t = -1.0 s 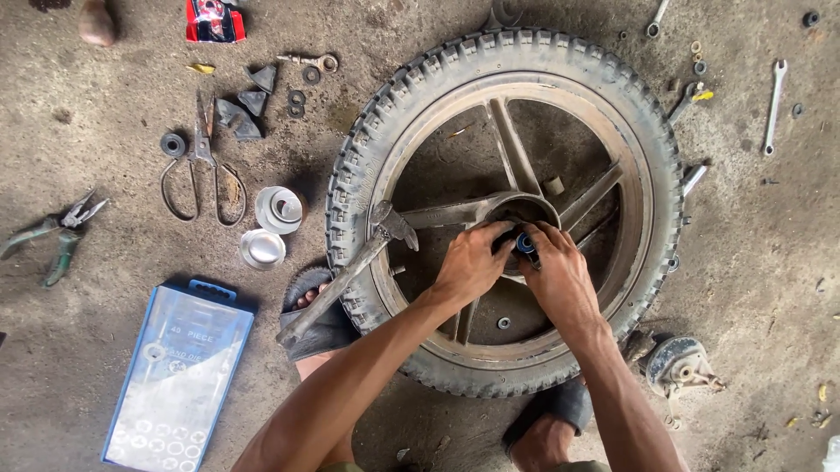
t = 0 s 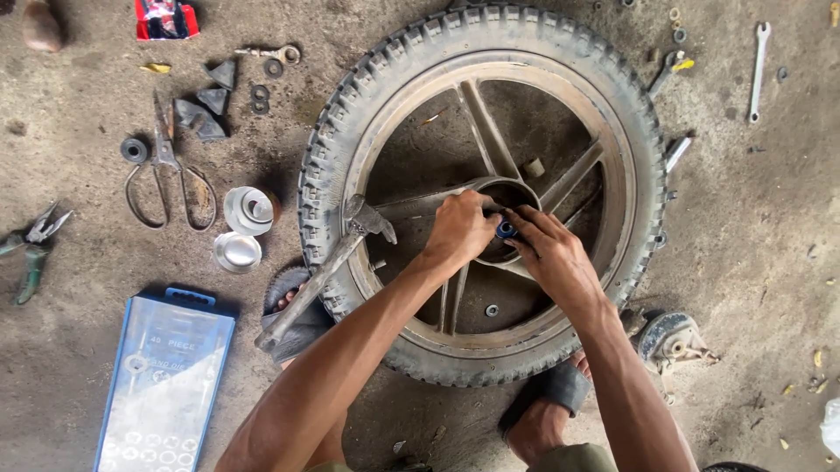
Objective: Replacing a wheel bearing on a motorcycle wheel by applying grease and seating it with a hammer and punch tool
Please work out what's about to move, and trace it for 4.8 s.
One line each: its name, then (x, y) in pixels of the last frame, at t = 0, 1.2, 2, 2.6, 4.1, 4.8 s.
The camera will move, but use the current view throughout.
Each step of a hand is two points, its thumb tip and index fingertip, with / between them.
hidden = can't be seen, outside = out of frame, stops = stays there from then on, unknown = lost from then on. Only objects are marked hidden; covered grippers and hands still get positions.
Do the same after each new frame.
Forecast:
metal claw hammer: (324, 273) (324, 273) (324, 273) (319, 279) (381, 291) (339, 279)
left hand: (499, 219)/(503, 212) (496, 229)/(498, 219) (485, 220)/(487, 211) (353, 245)/(336, 218) (397, 279)/(385, 255) (347, 285)/(351, 246)
right hand: (509, 241)/(504, 214) (513, 225)/(515, 220) (514, 223)/(513, 218) (488, 242)/(507, 236) (487, 216)/(500, 222) (502, 230)/(522, 222)

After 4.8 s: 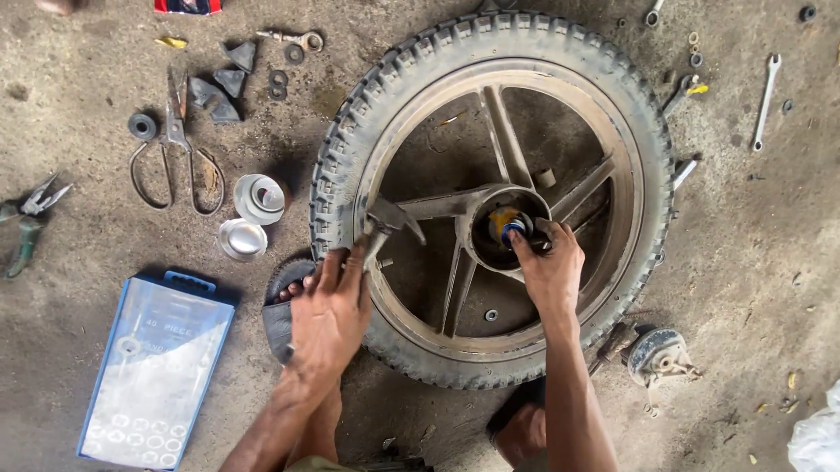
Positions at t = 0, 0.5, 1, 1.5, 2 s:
wheel bearing with blue seal: (514, 232) (474, 274) (428, 272) hidden hidden
yellow and silver metal strip: (504, 220) (505, 295) (457, 287) (397, 290) (396, 265)
left hand: (360, 279)/(366, 240) (484, 325)/(470, 268) (435, 306)/(426, 276) (333, 297)/(363, 254) (348, 250)/(330, 240)
right hand: (515, 235)/(535, 228) (478, 273)/(504, 254) (440, 290)/(449, 269) (437, 324)/(432, 307) (440, 294)/(450, 268)

